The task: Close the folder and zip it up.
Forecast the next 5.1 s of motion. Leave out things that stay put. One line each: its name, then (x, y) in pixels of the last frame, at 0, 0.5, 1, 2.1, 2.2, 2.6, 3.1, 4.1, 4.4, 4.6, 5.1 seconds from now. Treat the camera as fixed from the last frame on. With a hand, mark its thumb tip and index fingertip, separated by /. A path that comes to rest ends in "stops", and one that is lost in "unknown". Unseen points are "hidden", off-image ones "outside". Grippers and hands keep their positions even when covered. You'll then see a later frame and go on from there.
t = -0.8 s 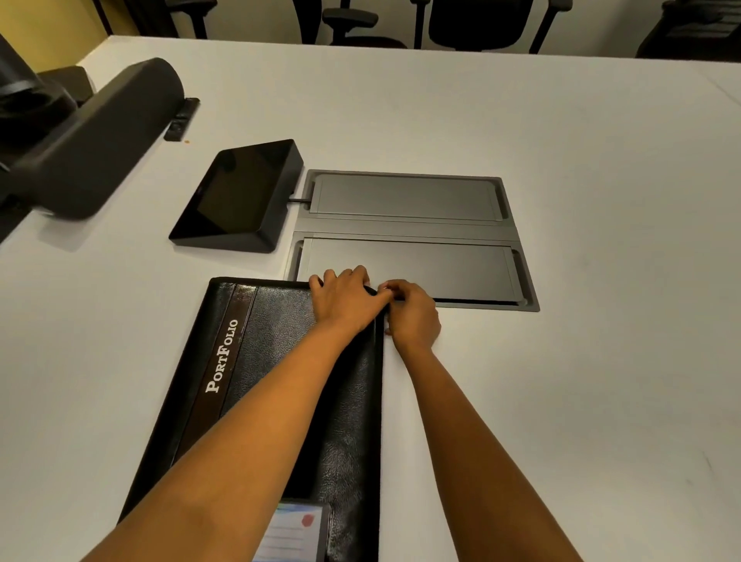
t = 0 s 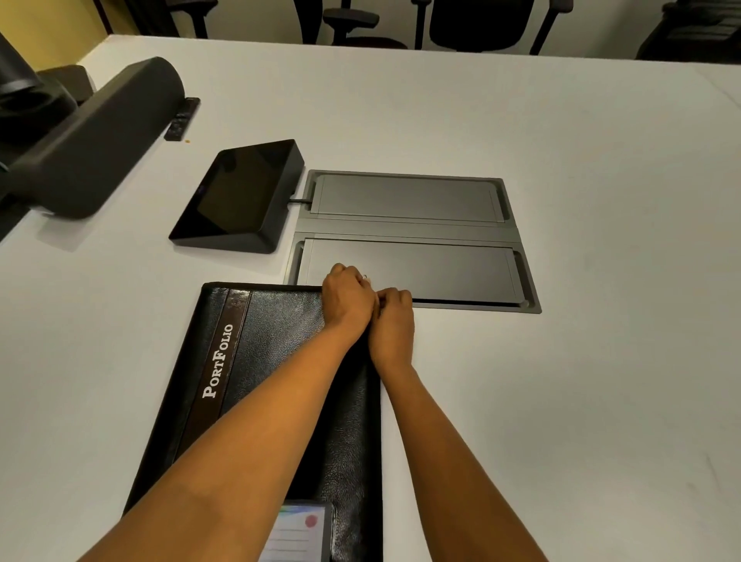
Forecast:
black leather portfolio folder: (273, 431) (272, 430) (273, 430) (275, 430) (275, 430) (276, 431) (280, 431) (275, 428) (275, 432) (278, 428) (264, 448)
left hand: (362, 276)/(360, 282) (346, 270)/(343, 276) (341, 270)/(337, 281) (312, 268)/(313, 269) (309, 267)/(305, 268) (304, 267)/(303, 268) (233, 274)/(240, 271) (188, 293)/(198, 279) (222, 317)/(214, 289) (229, 343)/(218, 307) (208, 474)/(196, 418)
right hand: (379, 297)/(372, 301) (372, 288)/(371, 294) (369, 290)/(370, 295) (335, 292)/(336, 280) (334, 292)/(340, 282) (327, 286)/(330, 285) (325, 286)/(329, 282) (329, 287)/(327, 277) (331, 295)/(337, 278) (325, 319)/(340, 287) (312, 445)/(336, 396)

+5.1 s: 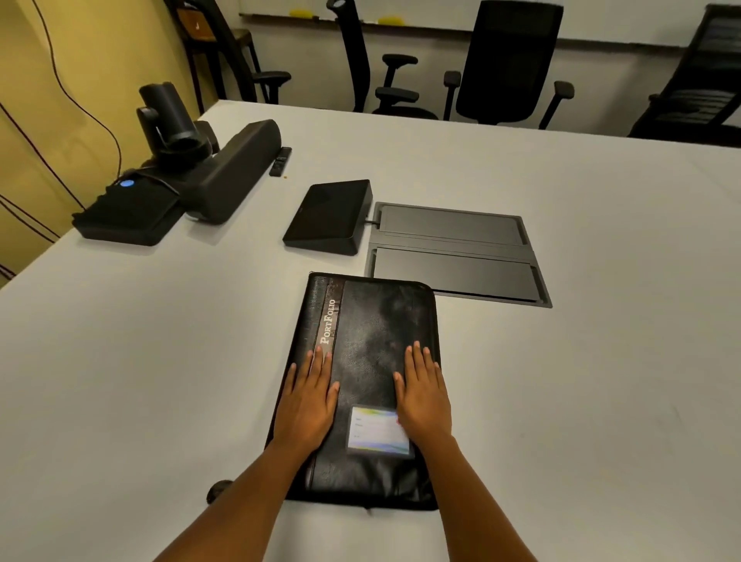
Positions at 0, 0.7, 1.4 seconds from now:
left hand: (335, 377)/(322, 346) (298, 488)/(294, 455) outside/(302, 479)
right hand: (396, 372)/(411, 343) (396, 478)/(417, 438) (410, 553)/(426, 500)

